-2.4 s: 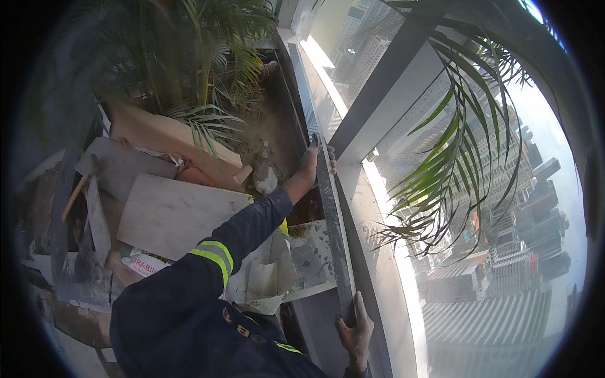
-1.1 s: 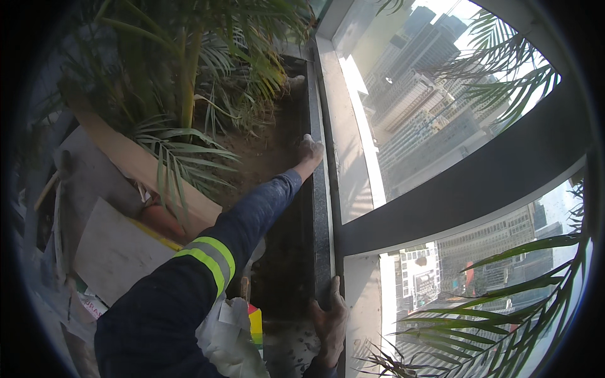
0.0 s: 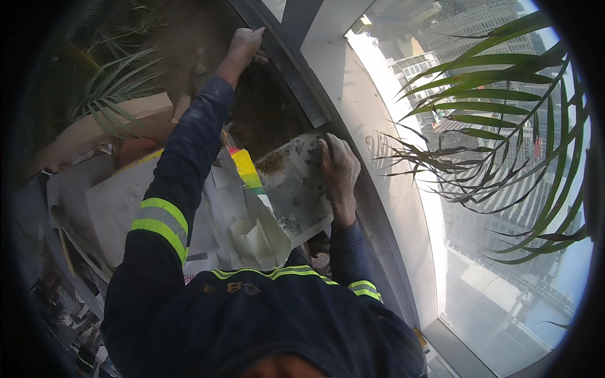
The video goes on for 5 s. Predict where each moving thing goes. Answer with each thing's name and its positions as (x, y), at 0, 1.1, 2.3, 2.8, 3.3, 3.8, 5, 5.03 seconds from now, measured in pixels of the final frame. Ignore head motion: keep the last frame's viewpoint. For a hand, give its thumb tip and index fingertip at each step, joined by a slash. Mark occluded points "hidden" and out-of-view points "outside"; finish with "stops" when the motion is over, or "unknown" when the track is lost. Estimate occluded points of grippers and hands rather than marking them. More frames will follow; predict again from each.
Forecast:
long dark tile strip: (260, 36) (232, 17) (230, 9) (231, 9) (239, 14) (231, 10) (238, 27) (236, 29)
left hand: (265, 27)/(260, 39) (279, 35)/(247, 31) (281, 48)/(251, 29) (279, 43)/(244, 25) (285, 39)/(258, 26) (293, 41)/(264, 30) (273, 39)/(261, 16) (272, 39)/(260, 16)
right hand: (323, 143)/(329, 135) (244, 24)/(245, 12) outside outside outside outside (283, 67)/(296, 83) (283, 67)/(297, 84)

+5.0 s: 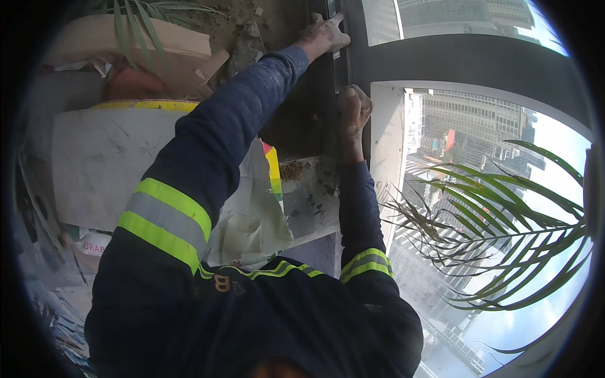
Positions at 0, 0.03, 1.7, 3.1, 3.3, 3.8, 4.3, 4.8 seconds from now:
long dark tile strip: (333, 19) (329, 19) (315, 2) (315, 2) (330, 1) outside stops
hammer with wooden handle: (28, 194) (28, 194) hidden (460, 171) outside hidden hidden hidden
right hand: (350, 86)/(347, 104) (351, 87)/(348, 105) (373, 206)/(370, 194) (487, 214)/(516, 173) unknown

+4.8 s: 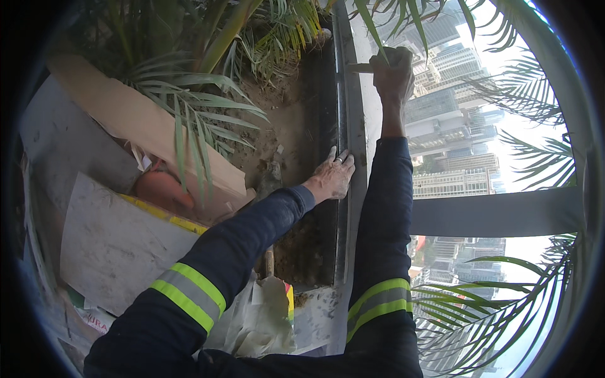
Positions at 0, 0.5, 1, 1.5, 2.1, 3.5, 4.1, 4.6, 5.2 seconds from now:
long dark tile strip: (341, 144) (340, 141) (343, 144) (344, 147) (337, 155) (334, 177) stops
hammer with wooden handle: (371, 68) (368, 62) (365, 67) (367, 68) (384, 157) (414, 317) (403, 306) (403, 305) (410, 309)
left hand: (347, 183)/(349, 164) (346, 181)/(350, 162) (347, 184)/(351, 163) (347, 185)/(351, 164) (340, 177)/(344, 151) (340, 205)/(343, 175) (335, 210)/(340, 179) (338, 232)/(344, 194) (336, 229)/(343, 191)
right hand: (376, 60)/(392, 52) (370, 56)/(389, 51) (373, 58)/(395, 53) (368, 61)/(390, 57) (387, 160)/(419, 148) (419, 321)/(447, 303) (415, 308)/(441, 286) (426, 300)/(446, 279) (428, 307)/(450, 284)

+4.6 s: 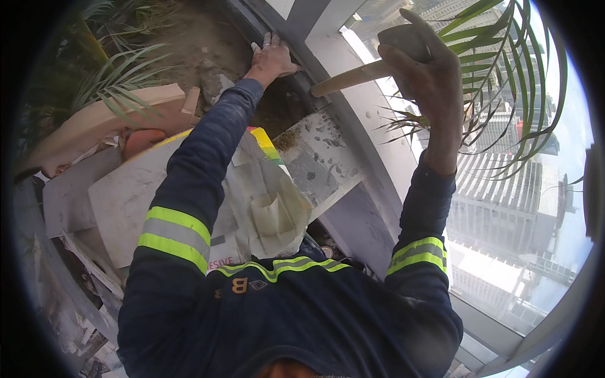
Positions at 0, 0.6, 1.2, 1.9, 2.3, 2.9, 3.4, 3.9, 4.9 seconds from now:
hammer with wooden handle: (369, 72) (375, 70) (363, 68) (345, 47) (338, 38) (327, 26) (395, 101) (401, 120) (389, 105)
left hand: (302, 69)/(284, 37) (300, 68)/(282, 36) (298, 67)/(281, 40) (290, 61)/(282, 37) (273, 58)/(278, 37) (258, 59)/(278, 34) (295, 108)/(319, 94) (282, 101)/(309, 88) (276, 98)/(305, 84)
right hand: (387, 49)/(399, 18) (391, 51)/(405, 18) (377, 46)/(390, 14) (363, 21)/outside (349, 16)/outside outside (416, 104)/(444, 69) (417, 123)/(446, 87) (407, 98)/(426, 64)

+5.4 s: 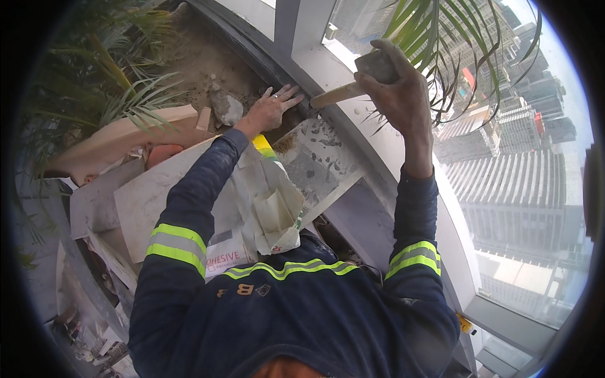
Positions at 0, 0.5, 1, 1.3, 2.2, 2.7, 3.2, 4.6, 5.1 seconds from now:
hammer with wooden handle: (349, 91) (350, 84) (344, 92) (343, 89) (301, 109) (307, 103) (327, 106) (342, 108) (341, 107)
left hand: (276, 112)/(301, 97) (278, 111)/(301, 96) (277, 111)/(301, 95) (277, 112)/(302, 96) (286, 109)/(306, 91) (287, 109)/(307, 90) (295, 112)/(307, 91) (287, 104)/(300, 86) (288, 104)/(301, 86)
right hand: (363, 77)/(374, 43) (361, 75)/(374, 40) (357, 78)/(369, 44) (358, 74)/(371, 42) (314, 109)/(313, 66) (313, 101)/(323, 62) (339, 105)/(350, 67) (352, 112)/(366, 70) (349, 109)/(362, 68)

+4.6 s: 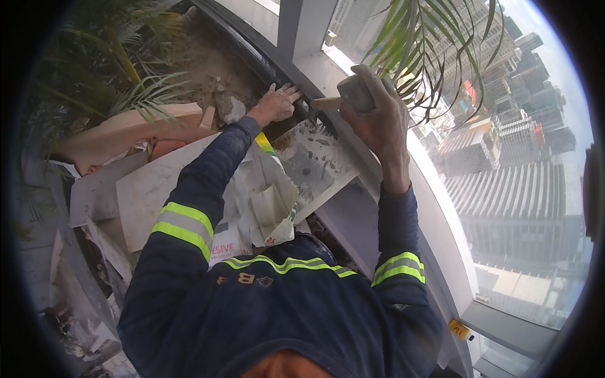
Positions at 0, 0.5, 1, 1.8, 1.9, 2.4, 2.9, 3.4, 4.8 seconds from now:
long dark tile strip: (264, 60) (265, 61) (260, 58) (250, 54) (251, 54) (251, 48) (250, 47) (253, 48) (262, 60)
hammer with wooden handle: (336, 103) (335, 102) (328, 86) (306, 69) (309, 70) (269, 21) (233, 12) (231, 11) (306, 60)
left hand: (288, 107)/(301, 90) (289, 107)/(302, 91) (282, 96)/(294, 81) (278, 93)/(290, 78) (280, 93)/(292, 79) (271, 73)/(272, 56) (276, 74)/(274, 56) (276, 73)/(273, 57) (269, 83)/(280, 67)
right hand: (345, 107)/(358, 69) (343, 104)/(355, 68) (338, 88)/(352, 53) (316, 63)/(324, 34) (318, 63)/(326, 34) (279, 11)/outside outside outside (319, 59)/(325, 28)

